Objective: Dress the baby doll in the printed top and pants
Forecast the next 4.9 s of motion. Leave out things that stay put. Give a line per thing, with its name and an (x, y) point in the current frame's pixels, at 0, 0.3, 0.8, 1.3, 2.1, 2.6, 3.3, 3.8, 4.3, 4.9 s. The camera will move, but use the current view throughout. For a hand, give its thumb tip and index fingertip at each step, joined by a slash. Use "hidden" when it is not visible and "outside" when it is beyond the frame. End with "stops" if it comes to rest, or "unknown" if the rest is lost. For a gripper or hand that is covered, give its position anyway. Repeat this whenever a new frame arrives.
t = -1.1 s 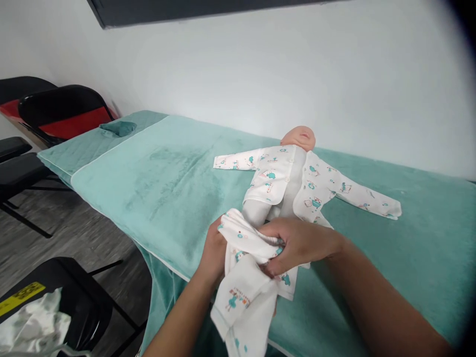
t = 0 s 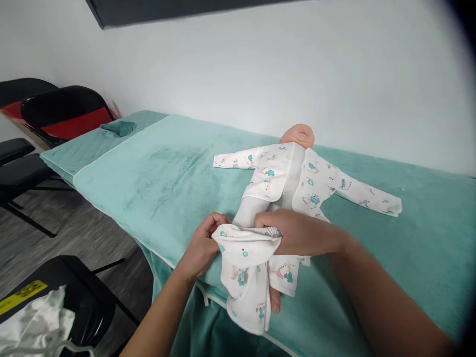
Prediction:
white printed baby pants: (253, 266) (250, 258) (251, 240) (256, 231) (254, 223) (262, 227) (277, 237) (283, 241) stops
white printed baby top: (300, 178) (300, 178) (300, 178) (300, 178) (300, 178) (306, 165) (305, 171) (309, 163) (302, 181) (307, 159)
left hand: (236, 242)/(224, 229) (233, 223)/(227, 214) (242, 193)/(242, 188) (241, 220)/(235, 234) (239, 191)/(237, 198) (256, 173)/(255, 172) (271, 179)/(269, 172) (293, 190)/(304, 170) (231, 173)/(228, 166) (266, 197)/(264, 208)
right hand: (259, 252)/(268, 242) (260, 234)/(275, 234) (278, 225)/(274, 220) (275, 206)/(272, 203) (267, 208)/(261, 205) (303, 177)/(314, 187) (324, 168)/(332, 185) (308, 174)/(312, 177) unknown

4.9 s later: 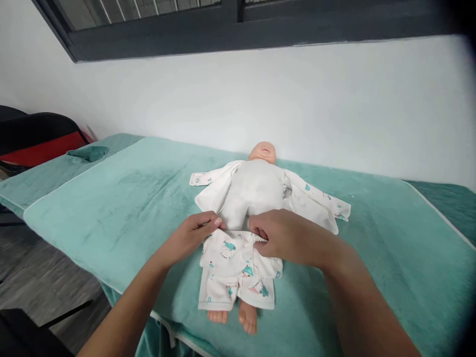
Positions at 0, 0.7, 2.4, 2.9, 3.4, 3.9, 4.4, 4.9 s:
white printed baby pants: (238, 266) (236, 247) (238, 231) (234, 240) (237, 241) (244, 239) stops
baby doll: (253, 198) (253, 198) (253, 198) (253, 198) (253, 198) (253, 198) (250, 182) (250, 182)
left hand: (222, 222)/(224, 232) (235, 192)/(232, 197) unknown
right hand: (265, 241)/(273, 240) (265, 212)/(263, 215) (272, 199)/(273, 194) (268, 211)/(273, 209) (273, 200)/(280, 205) (281, 190)/(283, 192) (280, 200)/(277, 201) (277, 206)/(269, 199)

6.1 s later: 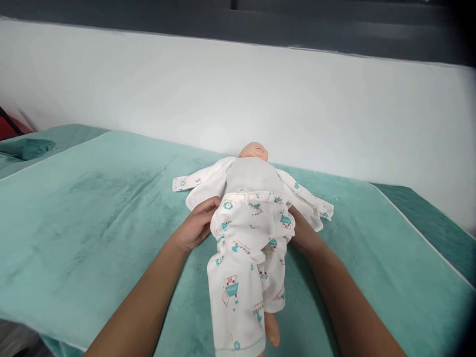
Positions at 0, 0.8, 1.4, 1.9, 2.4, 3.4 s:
white printed baby pants: (247, 260) (247, 260) (244, 256) (243, 259) (244, 260) (243, 246)
left hand: (224, 214)/(221, 215) (225, 199)/(218, 206) (224, 201)/(223, 190) (228, 201)/(224, 199) (230, 202)/(223, 204) (236, 181)/(229, 182)
right hand: (269, 217)/(266, 200) (269, 208)/(265, 202) (271, 207)/(268, 200) (280, 202)/(279, 199) (270, 211)/(273, 207) (263, 178)/(265, 182)

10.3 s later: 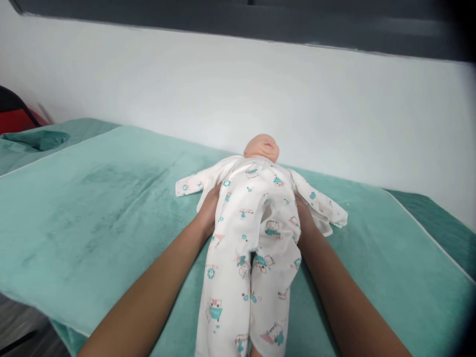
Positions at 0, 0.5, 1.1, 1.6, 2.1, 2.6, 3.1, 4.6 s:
white printed baby pants: (251, 243) (253, 243) (253, 245) (255, 242) (250, 238) (248, 245) (243, 254) (252, 263)
left hand: (239, 189)/(240, 184) (225, 184)/(230, 179) (233, 184)/(231, 190) (228, 181)/(228, 185) (221, 179)/(223, 184) (221, 179)/(222, 187) (210, 202)/(214, 200) (205, 221)/(214, 220)
right hand: (280, 190)/(272, 189) (287, 188)/(281, 193) (277, 178)/(279, 180) (272, 171)/(273, 175) (255, 164)/(260, 166) (237, 172)/(238, 170) (263, 288)/(259, 259) (280, 356)/(272, 351)

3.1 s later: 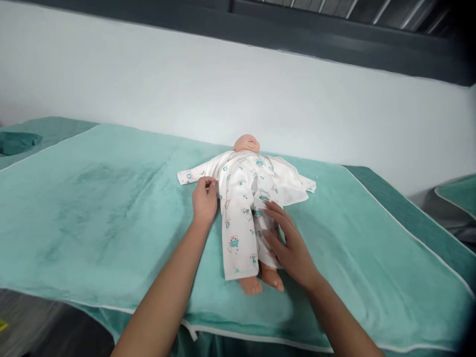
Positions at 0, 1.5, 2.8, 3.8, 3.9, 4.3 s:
white printed baby pants: (248, 213) (256, 218) (260, 220) (252, 217) (253, 217) (251, 213)
left hand: (213, 184)/(216, 182) (211, 200)/(218, 199) (211, 200)/(218, 199) (229, 206)/(234, 200) (233, 209)/(239, 203) (240, 214)/(245, 209)
right hand: (266, 232)/(261, 213) (282, 270)/(276, 269) (245, 295)/(255, 294) (275, 208)/(271, 201) (271, 207)/(267, 204) (266, 202)/(261, 201)

